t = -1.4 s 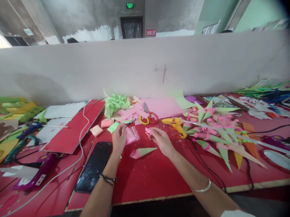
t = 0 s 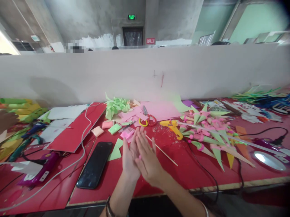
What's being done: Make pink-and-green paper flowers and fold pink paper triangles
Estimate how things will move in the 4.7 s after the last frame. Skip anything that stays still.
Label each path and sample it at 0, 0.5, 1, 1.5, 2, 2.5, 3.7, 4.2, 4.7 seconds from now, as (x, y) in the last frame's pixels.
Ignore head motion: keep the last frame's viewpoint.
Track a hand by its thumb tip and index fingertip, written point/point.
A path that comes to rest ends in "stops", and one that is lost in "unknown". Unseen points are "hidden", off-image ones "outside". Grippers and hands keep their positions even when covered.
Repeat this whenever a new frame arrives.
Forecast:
pink clay ball: (140, 157) hidden hidden hidden hidden (134, 165) hidden hidden hidden
left hand: (131, 137)/(138, 130) (130, 145)/(132, 134) (131, 145)/(135, 134) (115, 146)/(131, 133) (119, 147)/(128, 134) (109, 143)/(121, 129) (129, 143)/(133, 131) (125, 149)/(128, 134) (133, 145)/(139, 132)
right hand: (135, 154)/(135, 133) (127, 163)/(130, 134) (122, 170)/(127, 134) (117, 186)/(122, 142) (120, 184)/(127, 141) (143, 197)/(133, 153) (133, 180)/(133, 145) (125, 187)/(123, 143) (136, 152)/(143, 124)

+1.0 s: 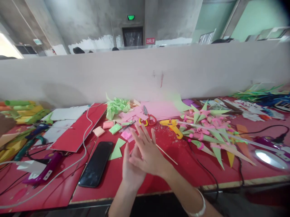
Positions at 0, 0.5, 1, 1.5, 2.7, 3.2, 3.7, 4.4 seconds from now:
left hand: (131, 144)/(135, 134) (115, 145)/(131, 133) (119, 146)/(128, 134) (109, 142)/(121, 129) (129, 142)/(133, 131) (125, 148)/(128, 133) (132, 144)/(139, 132) (140, 146)/(140, 135)
right hand: (122, 169)/(127, 134) (117, 184)/(121, 142) (120, 182)/(127, 140) (141, 194)/(132, 152) (132, 178)/(133, 144) (124, 185)/(123, 142) (135, 151)/(142, 124) (131, 159)/(139, 125)

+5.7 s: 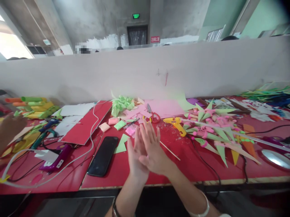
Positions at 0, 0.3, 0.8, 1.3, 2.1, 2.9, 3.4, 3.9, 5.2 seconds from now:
pink clay ball: hidden hidden hidden (145, 152) (149, 150) (144, 147) (143, 147) (154, 146) hidden
left hand: (132, 137)/(140, 127) (134, 138)/(140, 128) (146, 140)/(150, 133) (138, 140)/(144, 134) (148, 147)/(153, 152) (146, 148)/(147, 142) (145, 149)/(144, 139) (141, 146)/(139, 135) (140, 149)/(139, 141)
right hand: (132, 161)/(139, 126) (132, 156)/(138, 125) (141, 137)/(145, 117) (146, 156)/(141, 145) (148, 154)/(145, 145) (155, 153)/(149, 150) (152, 159)/(146, 145) (154, 148)/(153, 142) (162, 178)/(159, 155)

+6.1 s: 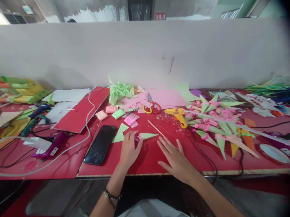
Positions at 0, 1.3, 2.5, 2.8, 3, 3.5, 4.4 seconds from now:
pink-and-green paper cone flower: (145, 136) (147, 134) (149, 143) (149, 143) (149, 142) (151, 142) (152, 145)
pink clay ball: hidden (160, 134) (160, 134) (159, 134) (158, 134) (159, 135) (161, 140)
left hand: (140, 141)/(139, 132) (148, 138)/(146, 129) (150, 149)/(151, 133) (150, 149)/(150, 132) (150, 149)/(151, 132) (151, 148)/(152, 133) (154, 151)/(154, 136)
right hand: (159, 161)/(156, 143) (159, 133)/(156, 133) (161, 138)/(158, 133) (161, 139)/(157, 134) (162, 140)/(159, 129) (170, 149)/(158, 123) (176, 140)/(157, 119)

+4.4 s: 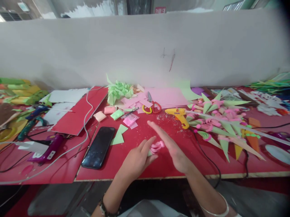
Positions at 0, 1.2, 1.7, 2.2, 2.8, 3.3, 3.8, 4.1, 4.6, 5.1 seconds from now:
small clear bag of pink clay: (130, 120) (142, 122) (145, 131) (146, 133) (149, 142) (137, 125) (125, 123) stops
pink-and-green paper cone flower: (153, 149) (142, 140) (142, 140) (142, 140) (142, 140) (142, 140) (145, 137) (145, 137) (144, 136) (150, 124)
pink clay ball: (162, 144) (150, 132) (150, 132) (150, 132) (150, 132) (150, 132) (150, 132) (149, 131) (147, 126) (151, 112)
left hand: (155, 155)/(154, 138) (144, 126)/(141, 110) (152, 137)/(147, 118) (153, 140)/(149, 126) (156, 149)/(153, 134) (142, 131)/(138, 117) (149, 136)/(144, 127) (146, 141)/(143, 138) (148, 136)/(145, 133) (156, 126)/(154, 124)
right hand: (179, 147)/(157, 122) (164, 137)/(162, 129) (154, 130)/(150, 126) (150, 134)/(145, 132) (147, 144)/(145, 146) (164, 123)/(162, 124) (159, 131)/(158, 130) (159, 132)/(158, 131) (156, 127)/(156, 126) (155, 118)/(154, 118)

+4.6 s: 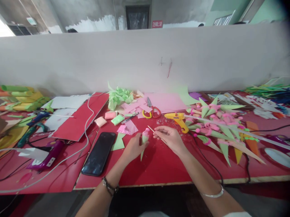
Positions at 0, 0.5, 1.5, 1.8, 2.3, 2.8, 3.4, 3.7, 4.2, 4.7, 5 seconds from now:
small clear bag of pink clay: (125, 128) (125, 128) (125, 128) (125, 128) (125, 128) (142, 129) (146, 130) (146, 131) (145, 130) (145, 132) (144, 133)
pink-and-green paper cone flower: (145, 140) (150, 129) (149, 129) (149, 129) (127, 124) (134, 126) (141, 129) (140, 130) (139, 130) stops
pink clay ball: (147, 130) (151, 117) (149, 118) (149, 118) (124, 115) (130, 117) (137, 119) (137, 120) (136, 120) stops
left hand: (148, 141)/(145, 137) (157, 131)/(154, 129) (157, 134)/(155, 131) (157, 134)/(154, 132) (131, 122)/(129, 121) (138, 121)/(137, 123) (145, 125)/(144, 127) (144, 125)/(143, 127) (143, 125)/(142, 128) (142, 126)/(142, 130) (142, 127)/(141, 131)
right hand: (156, 132)/(156, 130) (155, 122)/(154, 122) (153, 127)/(152, 125) (154, 127)/(153, 123) (146, 134)/(143, 132) (147, 131)/(146, 129) (146, 131)/(148, 128) (148, 131)/(148, 131) (145, 134)/(143, 134) (149, 136)/(146, 138) (148, 137)/(146, 140)

